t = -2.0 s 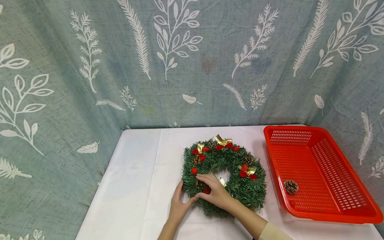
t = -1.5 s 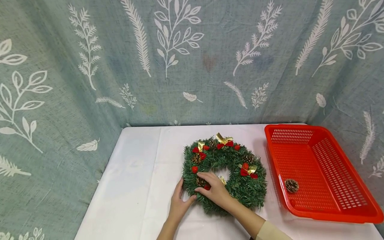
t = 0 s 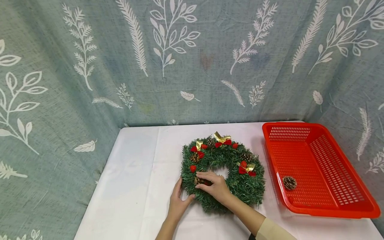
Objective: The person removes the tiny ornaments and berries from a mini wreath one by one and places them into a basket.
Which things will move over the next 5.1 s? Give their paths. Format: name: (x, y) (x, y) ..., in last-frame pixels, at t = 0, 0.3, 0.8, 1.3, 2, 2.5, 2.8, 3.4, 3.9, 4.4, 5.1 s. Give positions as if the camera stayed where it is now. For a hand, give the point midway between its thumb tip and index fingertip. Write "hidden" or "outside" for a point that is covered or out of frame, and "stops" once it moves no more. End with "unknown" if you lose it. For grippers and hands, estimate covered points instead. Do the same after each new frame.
small brown pine cone: (200, 181) (199, 180) (195, 180) (195, 178) (197, 177) (201, 175) (205, 174) (214, 169) (223, 164) (232, 166) (250, 163)
right hand: (190, 181) (189, 180) (186, 179) (186, 179) (187, 177) (192, 175) (195, 174) (204, 169) (213, 165) (221, 166) (239, 163)

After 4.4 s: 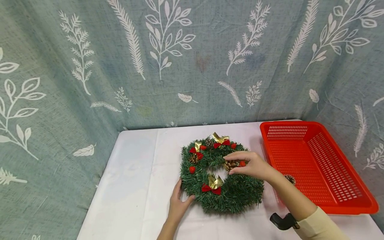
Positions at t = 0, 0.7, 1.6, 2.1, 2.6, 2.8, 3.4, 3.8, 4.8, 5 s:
small brown pine cone: (230, 165) (248, 163) (266, 154) (277, 151) (284, 146) (287, 143) (288, 144) (286, 148) (284, 154) (284, 155)
right hand: (220, 166) (237, 162) (256, 152) (267, 149) (274, 144) (278, 143) (278, 144) (277, 149) (274, 154) (274, 155)

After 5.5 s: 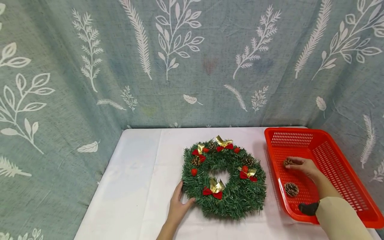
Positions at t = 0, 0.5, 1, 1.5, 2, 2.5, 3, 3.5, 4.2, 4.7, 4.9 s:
right hand: (279, 162) (280, 156) (278, 148) (274, 144) (271, 143) (269, 143) (264, 149) (258, 154) (247, 157) (232, 155) (225, 156)

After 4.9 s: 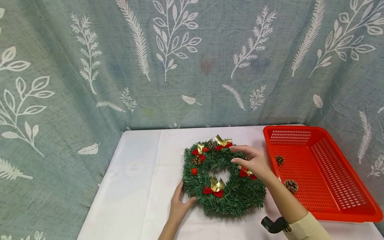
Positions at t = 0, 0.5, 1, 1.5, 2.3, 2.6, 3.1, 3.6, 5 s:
small red berry ornament: (194, 171) (194, 171) (194, 171) (194, 171) (194, 171) (194, 171) (194, 171) (195, 171) (204, 158)
right hand: (225, 154) (210, 159) (197, 165) (189, 168) (184, 172) (184, 171) (184, 172) (184, 172) (196, 157)

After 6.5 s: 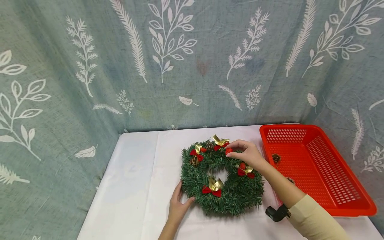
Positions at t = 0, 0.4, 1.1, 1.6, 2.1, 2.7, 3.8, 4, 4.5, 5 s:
small red berry ornament: (229, 152) (240, 150) (257, 147) (270, 147) (281, 144) (286, 143) (286, 154) (285, 156) (283, 158) (283, 161)
right hand: (219, 151) (229, 150) (248, 147) (261, 147) (271, 145) (277, 144) (277, 154) (276, 157) (275, 158) (275, 155)

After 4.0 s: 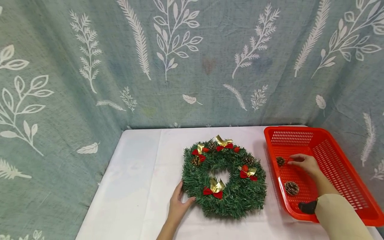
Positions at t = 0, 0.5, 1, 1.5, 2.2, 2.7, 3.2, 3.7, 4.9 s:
right hand: (281, 160) (279, 161) (280, 158) (279, 155) (276, 148) (271, 145) (264, 143) (257, 142) (228, 137)

